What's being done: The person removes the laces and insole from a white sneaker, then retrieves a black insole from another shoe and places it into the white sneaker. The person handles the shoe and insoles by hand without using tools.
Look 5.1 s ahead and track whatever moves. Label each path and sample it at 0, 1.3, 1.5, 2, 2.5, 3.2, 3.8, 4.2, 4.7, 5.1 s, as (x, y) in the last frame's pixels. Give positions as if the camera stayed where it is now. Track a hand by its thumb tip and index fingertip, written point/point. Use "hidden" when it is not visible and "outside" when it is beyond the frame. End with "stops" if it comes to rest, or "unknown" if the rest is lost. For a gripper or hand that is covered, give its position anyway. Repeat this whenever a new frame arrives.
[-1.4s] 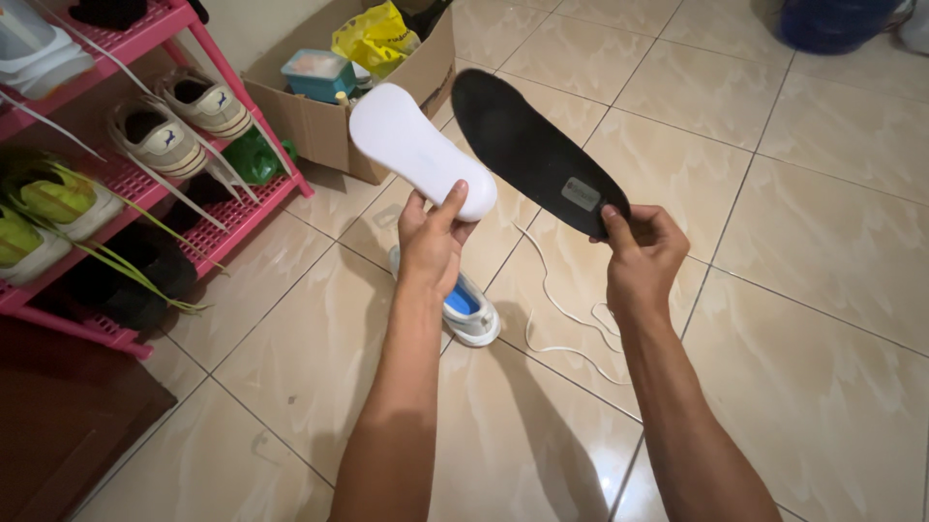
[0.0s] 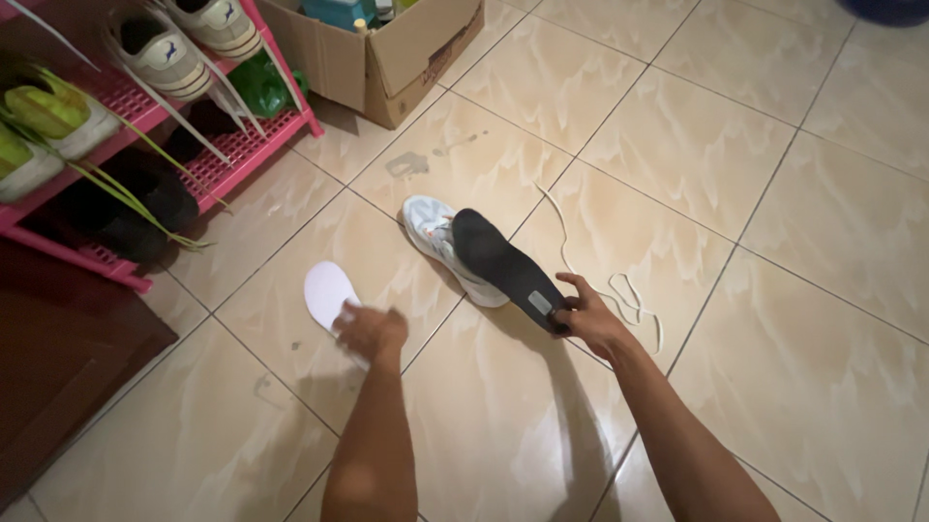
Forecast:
white insole: (335, 304) (294, 313) stops
black insole: (508, 270) (505, 232) (514, 233) (528, 266) stops
beige laced sneaker: (215, 20) (215, 20) (215, 20) (183, 29) (155, 37) (193, 103) (192, 85) (195, 43) (195, 57) (188, 58)
black insole: hidden hidden hidden hidden hidden (247, 140) (289, 133) (293, 98) (296, 131) (300, 127)
left hand: (393, 312)/(343, 309) (452, 244)/(438, 227) (443, 231)/(417, 226) (328, 293)/(276, 286) (322, 303)/(276, 283) (305, 265)/(256, 288) (294, 131)/(247, 128) (301, 117)/(247, 102) (285, 111)/(244, 98) (279, 119)/(227, 102)
right hand: (555, 314)/(557, 280) (512, 264)/(537, 240) (507, 264)/(540, 249) (444, 187)/(455, 170) (208, 48)/(177, 16) (308, 185)/(297, 167) (336, 145)/(339, 145) (308, 123)/(314, 89) (331, 128)/(349, 115) (324, 139)/(344, 118)

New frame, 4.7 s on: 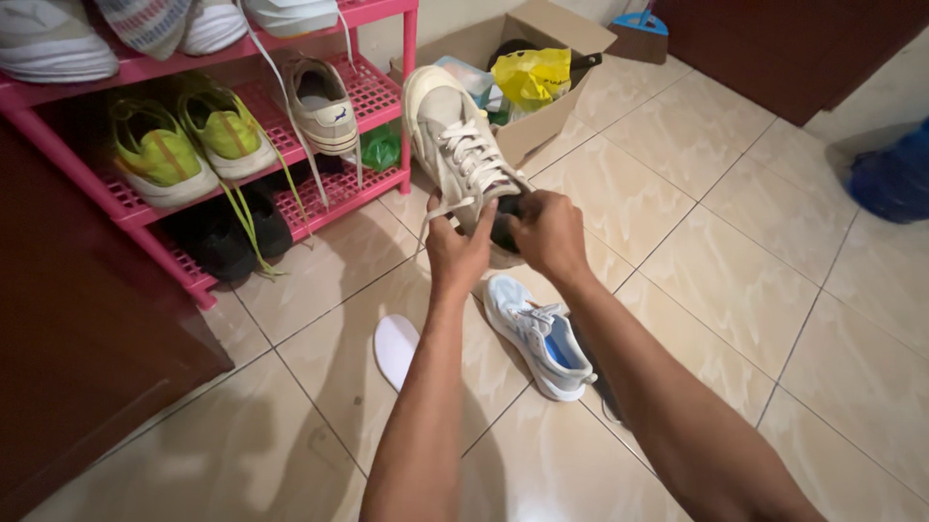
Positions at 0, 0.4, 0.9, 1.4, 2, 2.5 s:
beige laced sneaker: (462, 157) (459, 157) (466, 179) (387, 195) (380, 198) (419, 175)
black insole: (505, 225) (507, 222) (508, 241) (585, 246) (443, 406) (443, 406)
left hand: (495, 205)/(450, 183) (491, 211)/(440, 184) (479, 215)/(429, 193) (381, 211)/(375, 207) (357, 221)/(364, 209) (422, 216)/(392, 184)
right hand: (510, 222)/(526, 215) (500, 229)/(519, 215) (523, 222)/(514, 223) (644, 283)/(627, 264) (467, 389)/(489, 341) (445, 268)/(480, 252)

